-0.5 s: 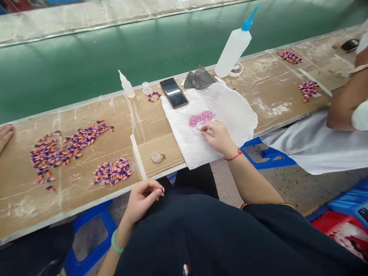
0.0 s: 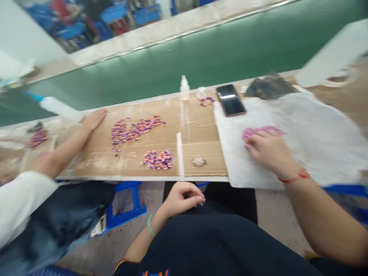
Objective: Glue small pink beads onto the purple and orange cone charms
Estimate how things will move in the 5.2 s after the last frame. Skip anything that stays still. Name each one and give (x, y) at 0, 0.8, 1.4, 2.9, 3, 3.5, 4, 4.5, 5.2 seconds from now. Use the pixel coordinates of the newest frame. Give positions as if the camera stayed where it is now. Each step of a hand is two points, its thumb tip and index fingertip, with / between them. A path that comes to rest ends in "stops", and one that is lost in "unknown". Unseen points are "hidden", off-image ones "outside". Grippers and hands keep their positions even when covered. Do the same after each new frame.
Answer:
purple and orange cone charm: (202, 202) (210, 188) (232, 185) (214, 172) (213, 171) (214, 176) (211, 177) (213, 172) (194, 169)
small pink bead: hidden (236, 151) (231, 159) hidden hidden hidden hidden hidden hidden
left hand: (204, 198)/(202, 202) (211, 182)/(212, 179) (234, 181)/(236, 158) (221, 163)/(214, 167) (219, 164)/(211, 168) (223, 172)/(210, 174) (223, 171)/(210, 176) (211, 169)/(211, 177) (197, 167)/(193, 170)
right hand: (245, 143)/(247, 147) (237, 151)/(237, 155) (233, 158)/(236, 164) (217, 163)/(216, 165) (217, 162)/(216, 163) (220, 169)/(225, 176) (218, 169)/(220, 175) (218, 168)/(218, 174) (213, 159)/(216, 163)

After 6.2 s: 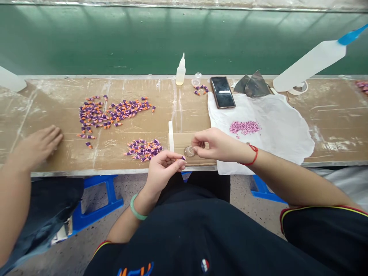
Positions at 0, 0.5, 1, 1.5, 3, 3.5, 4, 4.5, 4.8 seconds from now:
purple and orange cone charm: (183, 159) (193, 162) (196, 165) (194, 165) hidden hidden hidden hidden hidden
purple and orange cone charm: hidden hidden hidden hidden hidden (83, 147) (90, 142) (156, 161) (172, 168)
left hand: (188, 160)/(182, 160) (198, 167)/(190, 163) (200, 170)/(194, 166) (198, 170)/(193, 166) (94, 143)/(88, 143) (89, 145)/(88, 148) (96, 140)/(89, 145) (157, 160)/(154, 159) (175, 164)/(170, 168)
right hand: (194, 151)/(198, 152) (197, 163)/(202, 165) (202, 166)/(204, 170) (200, 166)/(202, 172) (224, 138)/(218, 141) (229, 139)/(223, 142) (256, 136)/(252, 135) (229, 137)/(228, 140) (228, 137)/(227, 142)

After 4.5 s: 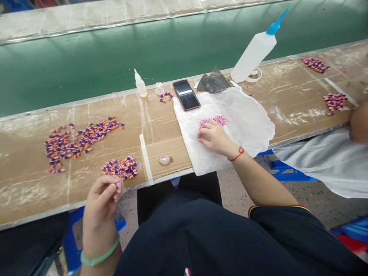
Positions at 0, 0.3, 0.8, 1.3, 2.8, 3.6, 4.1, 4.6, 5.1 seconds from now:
purple and orange cone charm: (118, 186) (138, 188) (179, 168) (177, 170) (173, 176) (147, 179) stops
small pink bead: hidden hidden (183, 163) hidden hidden hidden (153, 173) (152, 178) (152, 178)
left hand: (118, 184)/(117, 183) (138, 183)/(139, 187) (181, 166)/(183, 170) (178, 169)/(178, 175) (170, 173)/(171, 181) (152, 181)/(149, 180) (148, 183)/(145, 181) stops
right hand: (200, 138)/(200, 140) (199, 138)/(199, 142) (185, 159)/(188, 164) (183, 164)/(183, 171) (180, 172)/(182, 177) (164, 158)/(170, 160) (151, 177)/(159, 175) (152, 181)/(156, 182) (155, 180)/(156, 184)

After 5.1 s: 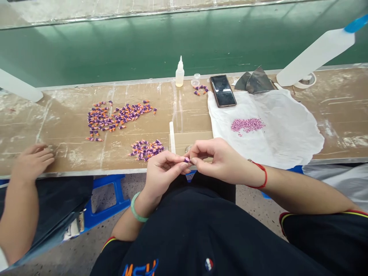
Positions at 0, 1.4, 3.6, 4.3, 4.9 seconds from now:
purple and orange cone charm: hidden hidden hidden (180, 169) (212, 158)
left hand: (191, 164)/(184, 162) (185, 166)/(176, 165) unknown
right hand: (193, 162)/(193, 166) (187, 164)/(188, 169) (246, 137)/(245, 139) (241, 135)/(241, 138) (226, 145)/(228, 150)

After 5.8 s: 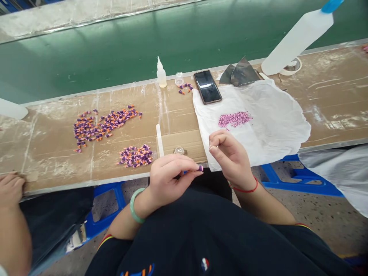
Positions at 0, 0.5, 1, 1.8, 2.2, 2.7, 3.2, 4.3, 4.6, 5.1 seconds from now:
purple and orange cone charm: (200, 169) (200, 168) (205, 175) (200, 163) (196, 161) (196, 165) (193, 164) (167, 164) (165, 163) (168, 164)
small pink bead: (210, 147) (210, 151) (208, 149) hidden hidden hidden hidden hidden (171, 160) (172, 164)
left hand: (202, 169)/(200, 173) (201, 169)/(199, 173) (208, 176)/(204, 179) (203, 163)/(201, 166) (196, 159)/(200, 164) (197, 165)/(195, 172) (195, 166)/(192, 169) (171, 166)/(168, 165) (168, 166)/(165, 164) (171, 168)/(166, 166)
right hand: (210, 147)/(212, 151) (210, 150)/(212, 155) (209, 150)/(212, 153) (207, 153)/(207, 156) (199, 157)/(200, 160) (201, 160)/(203, 167) (199, 162)/(201, 168) (179, 151)/(184, 153) (169, 161)/(174, 162) (173, 165)/(175, 169)

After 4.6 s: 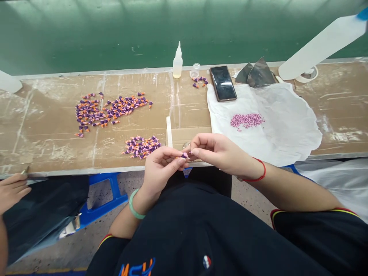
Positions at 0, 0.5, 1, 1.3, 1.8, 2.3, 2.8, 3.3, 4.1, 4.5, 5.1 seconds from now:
purple and orange cone charm: (184, 156) (188, 157) (188, 158) (189, 158) (164, 147) hidden hidden hidden hidden hidden hidden
purple and orange cone charm: hidden hidden hidden hidden hidden (115, 122) (118, 127) (129, 142) (211, 157) (211, 159) (178, 138)
small pink bead: hidden hidden hidden hidden hidden hidden hidden hidden (236, 141) (229, 144) (252, 124)
left hand: (188, 159)/(182, 157) (191, 161)/(184, 159) (190, 161)/(185, 159) (191, 161)/(185, 158) (168, 149)/(165, 150) (113, 123)/(113, 125) (118, 128)/(116, 129) (140, 143)/(133, 144) (221, 162)/(222, 150) (221, 161)/(225, 148) (186, 129)/(185, 120)
right hand: (189, 154)/(192, 156) (192, 159)/(195, 162) (195, 159)/(196, 165) (192, 159)/(193, 164) (220, 132)/(214, 135) (232, 129)/(228, 131) (261, 124)/(256, 124) (244, 130)/(244, 132) (237, 140)/(238, 145) (231, 143)/(234, 149) (248, 125)/(253, 127)

